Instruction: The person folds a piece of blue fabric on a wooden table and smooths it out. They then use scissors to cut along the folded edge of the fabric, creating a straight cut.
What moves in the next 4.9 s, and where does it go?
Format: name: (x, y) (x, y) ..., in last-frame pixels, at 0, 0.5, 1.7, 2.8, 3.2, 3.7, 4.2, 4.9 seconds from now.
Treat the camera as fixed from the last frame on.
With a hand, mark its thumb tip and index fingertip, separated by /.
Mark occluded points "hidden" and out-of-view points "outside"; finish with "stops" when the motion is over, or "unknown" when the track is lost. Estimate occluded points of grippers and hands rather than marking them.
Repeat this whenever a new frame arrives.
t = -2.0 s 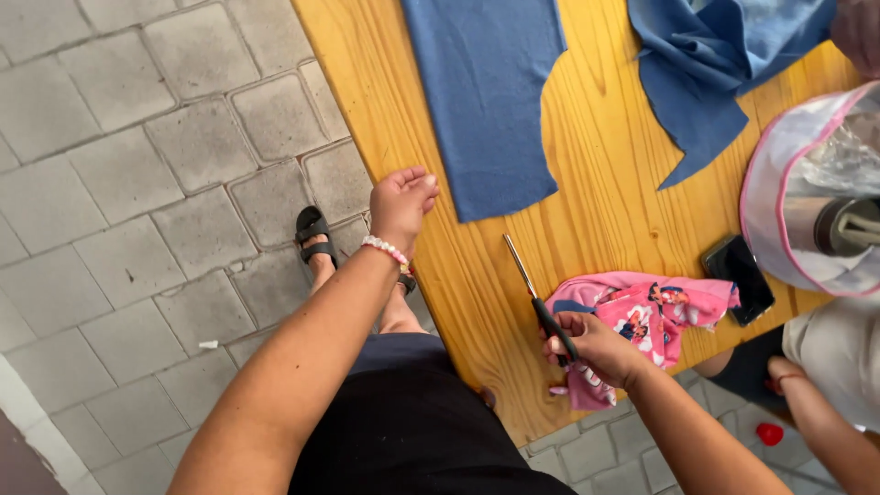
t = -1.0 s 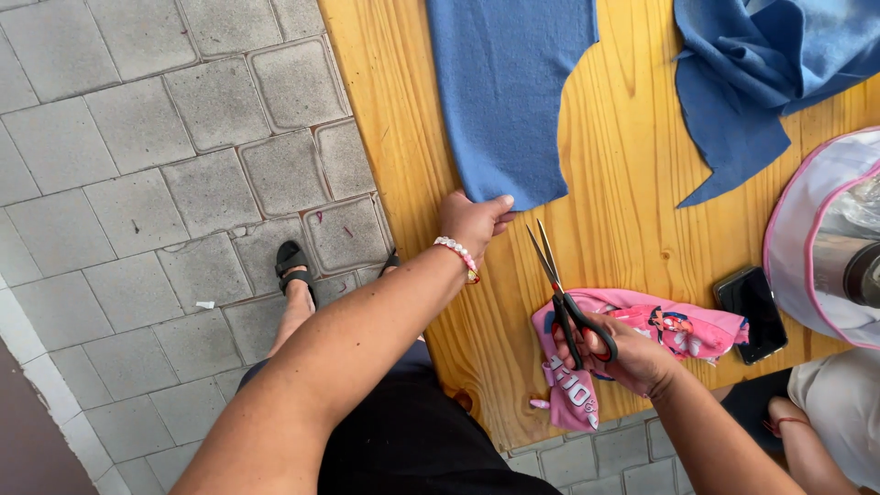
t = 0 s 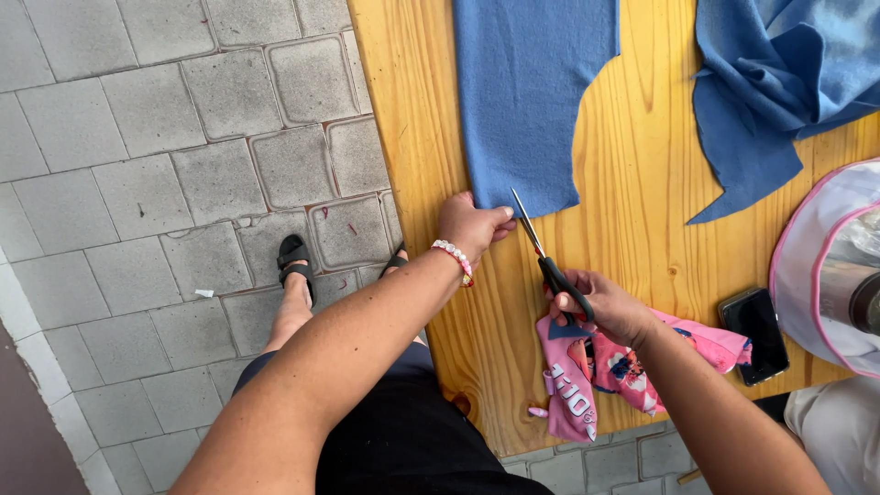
black-handled scissors: (545, 260) (555, 257) (549, 251) (549, 251) (547, 246) (542, 239) (537, 233) (536, 226)
long folded blue fabric piece: (527, 88) (527, 88) (528, 82) (530, 78) (530, 76) (532, 75) stops
right hand: (551, 302)/(552, 298) (568, 295)/(561, 296) (553, 296)/(559, 292) (545, 291)/(557, 291) (541, 285)/(554, 286) (539, 276)/(552, 278) (530, 270)/(544, 276) (526, 260)/(542, 271)

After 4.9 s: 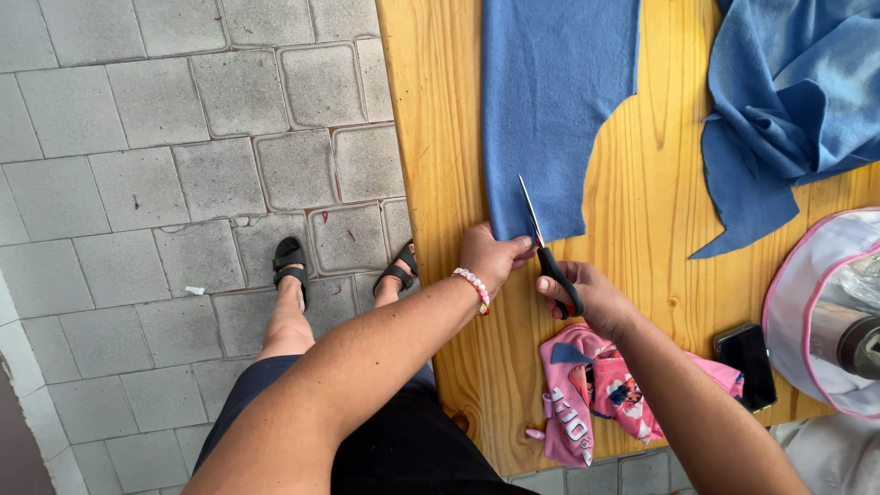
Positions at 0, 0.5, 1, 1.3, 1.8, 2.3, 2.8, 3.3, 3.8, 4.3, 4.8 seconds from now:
black-handled scissors: (543, 250) (543, 240) (539, 231) (538, 228) (534, 223) (531, 214) (530, 205) (526, 195) (525, 184) (522, 171) (517, 159)
long folded blue fabric piece: (553, 102) (553, 99) (553, 95) (553, 94) (552, 92) (553, 90) (554, 88) (555, 85) (557, 83) (557, 77) (556, 67)
right hand: (532, 284)/(546, 295) (532, 273)/(546, 286) (527, 263)/(543, 276) (528, 259)/(542, 274) (522, 251)/(537, 267) (516, 240)/(532, 259) (515, 229)/(531, 251) (513, 220)/(531, 240) (513, 208)/(530, 229) (508, 196)/(525, 217) (502, 180)/(520, 206)

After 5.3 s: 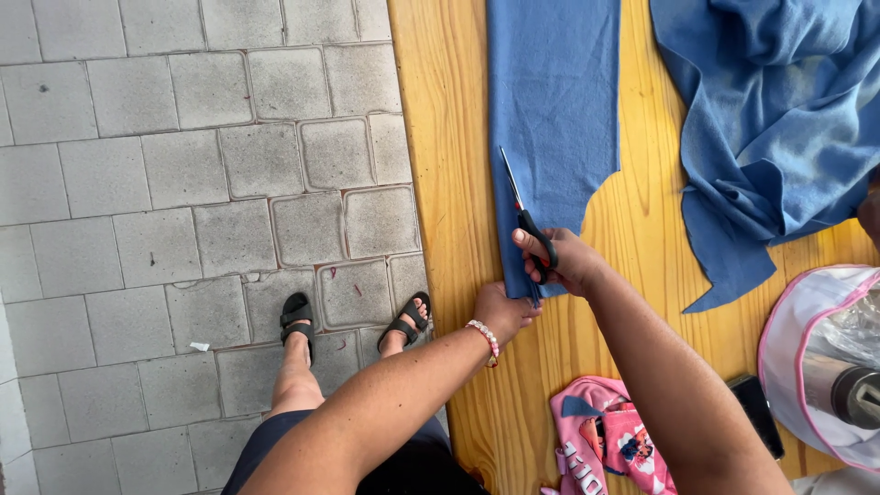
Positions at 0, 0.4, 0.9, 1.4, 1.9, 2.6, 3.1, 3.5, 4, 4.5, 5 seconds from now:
black-handled scissors: (523, 214) (522, 205) (519, 194) (517, 185) (514, 180) (513, 163) (511, 155) (507, 151) (507, 142) (506, 130) (503, 121)
long folded blue fabric piece: (553, 142) (552, 134) (553, 120) (552, 105) (550, 110) (551, 106) stops
right hand: (510, 232)/(525, 255) (508, 223)/(524, 246) (506, 210)/(521, 234) (505, 200)/(520, 226) (503, 192)/(518, 220) (498, 173)/(510, 207) (496, 163)/(509, 197) (492, 158)/(505, 193) (490, 147)/(504, 184) (493, 138)/(503, 174) (490, 127)/(500, 167)

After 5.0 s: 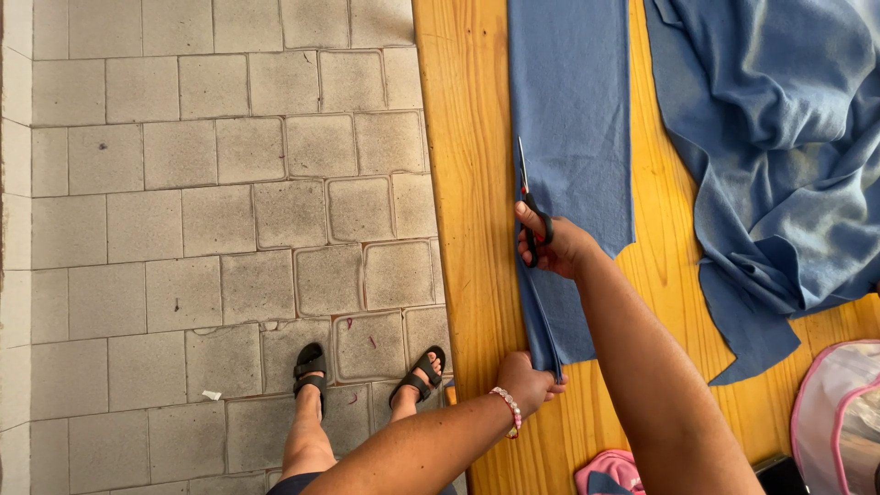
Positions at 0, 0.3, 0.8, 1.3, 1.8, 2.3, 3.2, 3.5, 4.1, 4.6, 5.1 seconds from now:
black-handled scissors: (527, 197) (528, 199) (524, 192) (523, 185) (523, 181) (524, 176) (524, 205) (526, 209) (523, 194) stops
long folded blue fabric piece: (572, 176) (573, 177) (573, 175) (573, 175) (573, 176) (574, 172) (570, 158) (571, 156) (569, 146) stops
left hand: (546, 378)/(555, 369) (550, 377)/(555, 370) (549, 378)/(556, 371) (549, 379)/(554, 374) (549, 381)/(555, 375) (560, 383)/(561, 382) (513, 160)/(510, 168) stops
right hand: (515, 203)/(523, 237) (514, 206)/(525, 238) (512, 199)/(524, 230) (510, 192)/(524, 225) (509, 185)/(522, 219) (510, 184)/(522, 215) (510, 224)/(518, 249) (511, 229)/(522, 250) (509, 211)/(518, 234) stops

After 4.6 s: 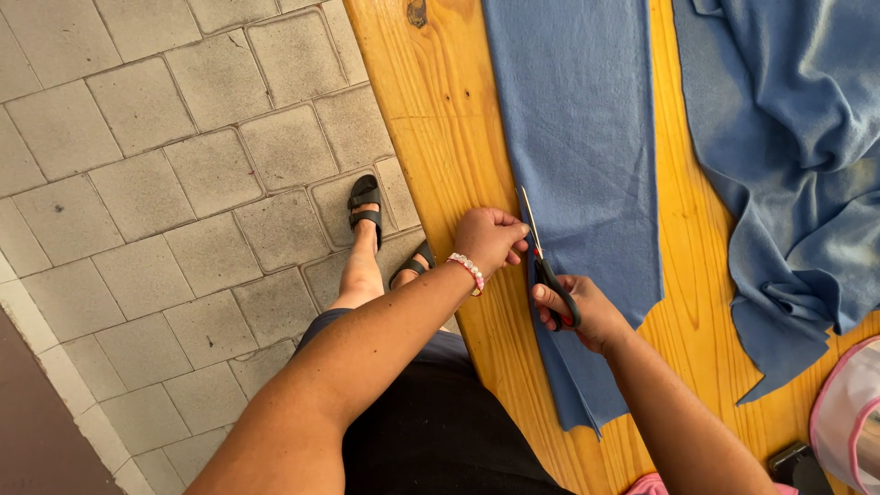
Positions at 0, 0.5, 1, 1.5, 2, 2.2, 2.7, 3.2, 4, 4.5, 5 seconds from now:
black-handled scissors: (540, 260) (538, 257) (538, 252) (536, 244) (535, 238) (534, 238) (534, 228) (534, 222) (533, 212) (532, 205) (530, 198)
long folded blue fabric piece: (586, 202) (586, 200) (585, 199) (583, 193) (583, 191) (583, 189) (583, 185) (583, 182) (583, 180) stops
right hand: (528, 287)/(540, 304) (524, 283)/(536, 305) (523, 276)/(536, 299) (523, 270)/(535, 293) (523, 262)/(532, 285) (521, 260)/(532, 284) (520, 253)/(533, 277) (522, 244)/(531, 269) (519, 231)/(528, 260) (518, 226)/(529, 254) (518, 222)/(531, 248)

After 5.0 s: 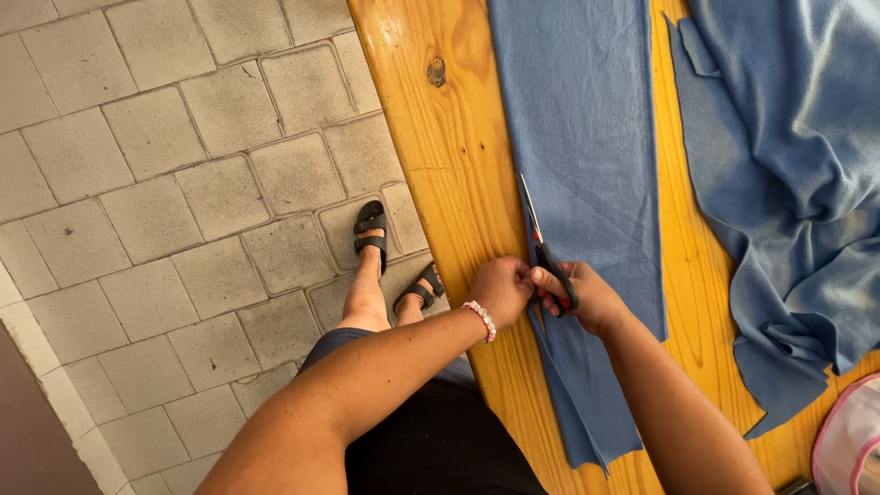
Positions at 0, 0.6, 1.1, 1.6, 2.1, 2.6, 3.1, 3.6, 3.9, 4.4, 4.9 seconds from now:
black-handled scissors: (540, 245) (540, 238) (538, 231) (537, 224) (535, 220) (534, 212) (532, 205) (531, 198) (531, 192) (529, 185) (528, 179)
long folded blue fabric piece: (590, 221) (590, 218) (590, 216) (589, 214) (588, 213) (587, 210) (587, 209) stops
right hand: (529, 267)/(541, 291) (526, 259)/(537, 285) (526, 253)/(539, 279) (524, 246)/(536, 272) (522, 240)/(533, 266) (522, 234)/(532, 259) (520, 227)/(530, 253) (519, 219)/(528, 246) (516, 212)/(525, 240) (516, 204)/(524, 233) (515, 197)/(523, 228)

